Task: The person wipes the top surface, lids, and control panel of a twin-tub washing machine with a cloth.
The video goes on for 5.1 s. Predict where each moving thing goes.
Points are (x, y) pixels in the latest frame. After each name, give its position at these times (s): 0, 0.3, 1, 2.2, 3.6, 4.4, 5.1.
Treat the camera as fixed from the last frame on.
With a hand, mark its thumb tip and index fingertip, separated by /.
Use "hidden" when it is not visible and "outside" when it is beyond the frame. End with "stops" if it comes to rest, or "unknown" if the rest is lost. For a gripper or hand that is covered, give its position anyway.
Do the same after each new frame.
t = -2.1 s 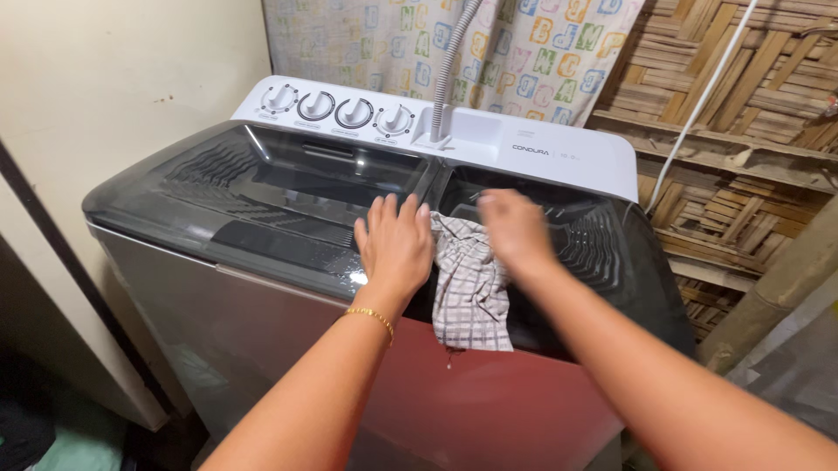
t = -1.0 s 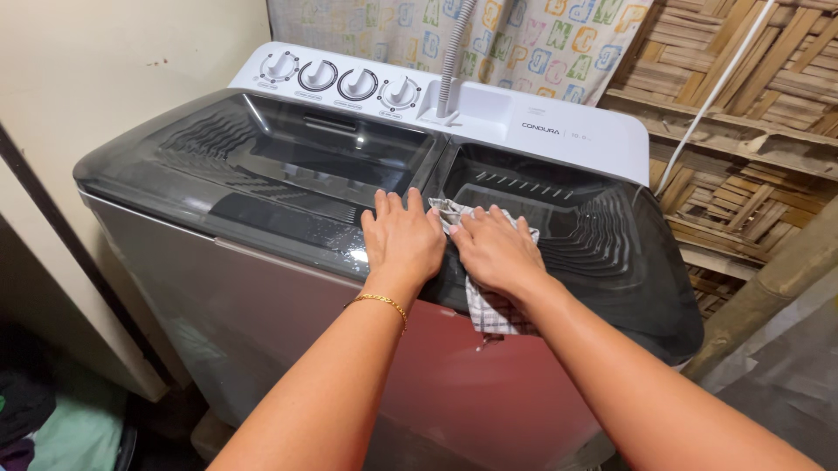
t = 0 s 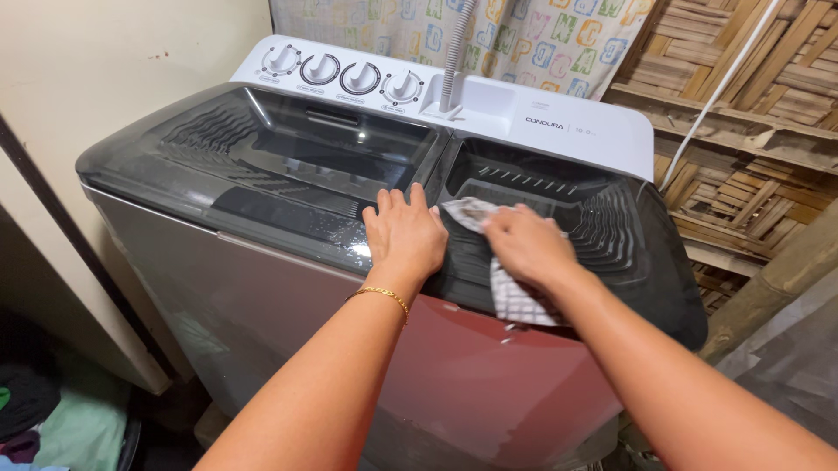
white checkered cloth: (515, 264) (578, 259) (528, 261) (586, 234) (458, 185) (529, 177) (602, 211)
left hand: (433, 210)/(413, 195) (432, 210)/(413, 196) (433, 212)/(413, 195) (454, 180)/(435, 156) (457, 172)/(426, 151) (459, 169)/(426, 151) (452, 159)/(424, 163)
right hand: (490, 223)/(490, 225) (555, 225)/(559, 218) (505, 221)/(506, 216) (557, 211)/(566, 201) (432, 166)/(424, 145) (507, 163)/(529, 142) (587, 193)/(628, 170)

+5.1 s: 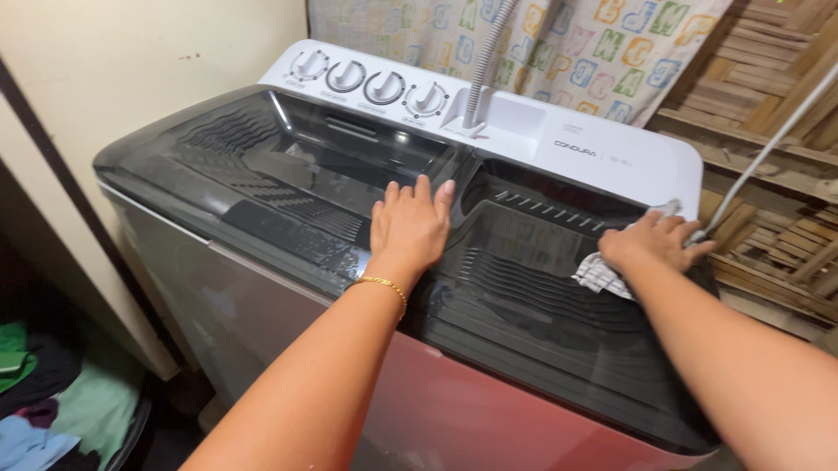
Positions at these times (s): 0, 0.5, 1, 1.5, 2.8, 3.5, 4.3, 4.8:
white checkered cloth: (628, 254) (522, 248) (557, 248) (445, 250) (476, 227) (427, 248) (434, 281) (360, 257)
left hand: (449, 187)/(423, 187) (437, 184)/(418, 202) (403, 211)/(396, 193) (390, 165)/(381, 177) (348, 221)/(340, 215) (346, 218)/(332, 208) (406, 214)/(395, 202) (370, 226)/(354, 221)
right hand: (613, 231)/(666, 208) (493, 222)/(500, 212) (532, 222)/(546, 213) (401, 214)/(384, 206) (437, 201)/(455, 179) (391, 215)/(392, 195) (455, 224)/(469, 207) (457, 222)/(472, 252)

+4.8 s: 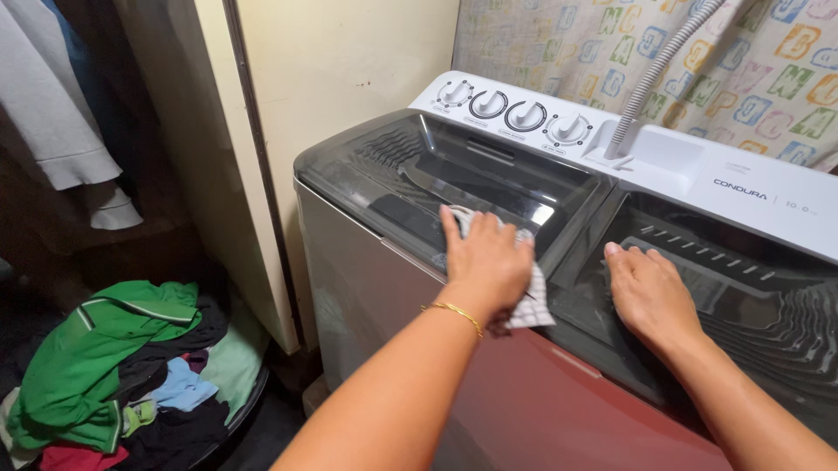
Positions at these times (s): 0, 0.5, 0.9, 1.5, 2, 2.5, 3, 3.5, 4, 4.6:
white checkered cloth: (503, 270) (495, 274) (534, 301) (553, 312) (502, 280) (533, 301) (510, 292) (522, 306) (513, 294) (441, 240)
left hand: (528, 241)/(506, 234) (533, 249)/(499, 224) (586, 284)/(534, 248) (610, 308)/(579, 262) (547, 262)/(521, 242) (581, 281)/(547, 250) (559, 273)/(536, 240) (572, 290)/(544, 255) (560, 276)/(536, 247) (469, 219)/(455, 203)
right hand: (614, 249)/(620, 282) (605, 251)/(612, 279) (608, 256)/(606, 258) (614, 272)/(619, 249) (590, 280)/(603, 251) (588, 282)/(604, 254) (589, 282)/(600, 257) (587, 279)/(599, 257) (592, 269)/(603, 251) (521, 229)/(510, 182)

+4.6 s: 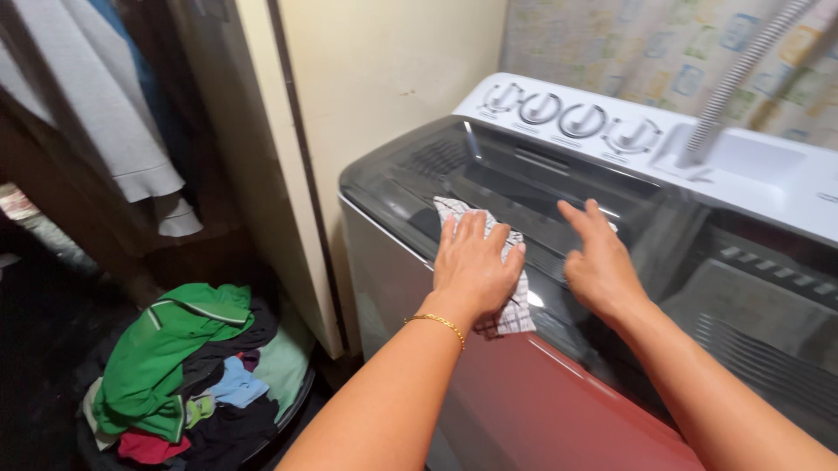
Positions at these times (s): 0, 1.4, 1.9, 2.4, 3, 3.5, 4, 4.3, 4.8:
white checkered cloth: (488, 266) (447, 254) (455, 252) (447, 242) (494, 264) (450, 224) (484, 254) (477, 251) (386, 198)
left hand: (521, 247)/(505, 228) (471, 229)/(465, 225) (477, 231)/(475, 226) (467, 223)/(468, 224) (511, 255)/(512, 248) (465, 214)/(467, 217) (506, 245)/(504, 245) (494, 234)/(495, 238) (406, 185)/(397, 171)
right hand: (578, 256)/(565, 204) (567, 254)/(568, 204) (558, 249)/(552, 197) (541, 246)/(544, 206) (547, 243)/(587, 226) (558, 250)/(594, 231) (552, 250)/(591, 232) (557, 256)/(595, 235) (560, 263)/(596, 237)

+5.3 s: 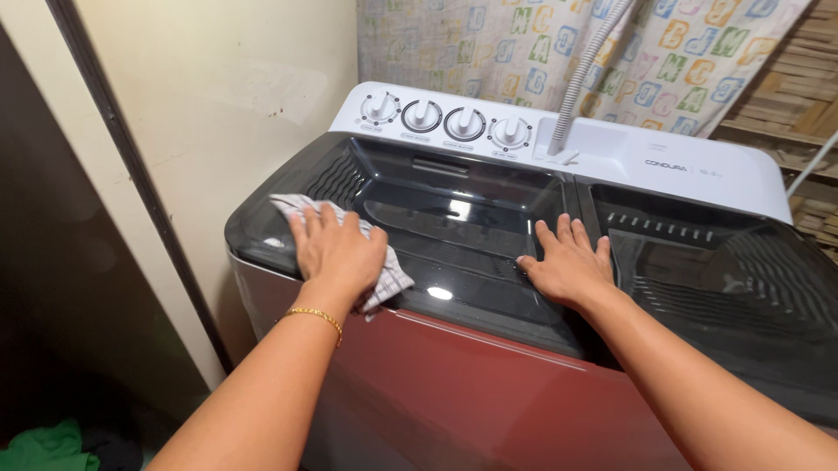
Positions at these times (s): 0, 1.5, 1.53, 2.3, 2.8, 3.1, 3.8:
white checkered cloth: (344, 254) (301, 197) (301, 197) (337, 154) (355, 153) (341, 139) (379, 144)
left hand: (374, 228)/(348, 216) (330, 187)/(309, 153) (330, 184)/(310, 151) (355, 144)/(349, 118) (373, 144)/(369, 114) (359, 120)/(348, 99) (399, 148)/(399, 118)
right hand: (522, 259)/(542, 221) (396, 202)/(404, 171) (395, 200)/(404, 169) (408, 166)/(420, 133) (402, 166)/(416, 134) (405, 161)/(416, 134) (415, 155)/(429, 131)

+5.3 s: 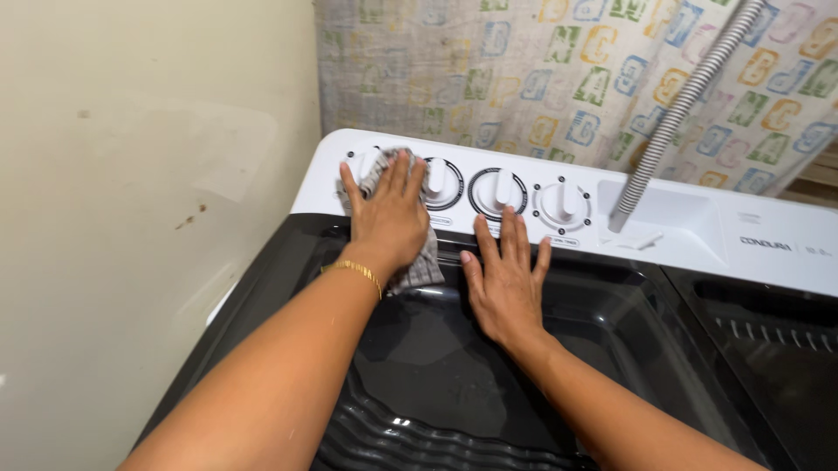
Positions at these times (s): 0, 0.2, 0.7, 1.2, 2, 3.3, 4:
white checkered cloth: (394, 218) (391, 238) (362, 241) (350, 210) (412, 237) (460, 231) (464, 219)
left hand: (420, 207)/(420, 161) (419, 224)/(411, 184) (391, 199)/(353, 174) (381, 161)/(341, 139) (455, 194)/(411, 164) (433, 200)/(415, 167) (440, 213)/(424, 177)
right hand: (466, 257)/(481, 219) (468, 260)/(483, 221) (465, 263)/(482, 224) (464, 262)/(481, 223) (468, 261)/(480, 222) (448, 218)/(475, 177) (454, 217)/(468, 174)

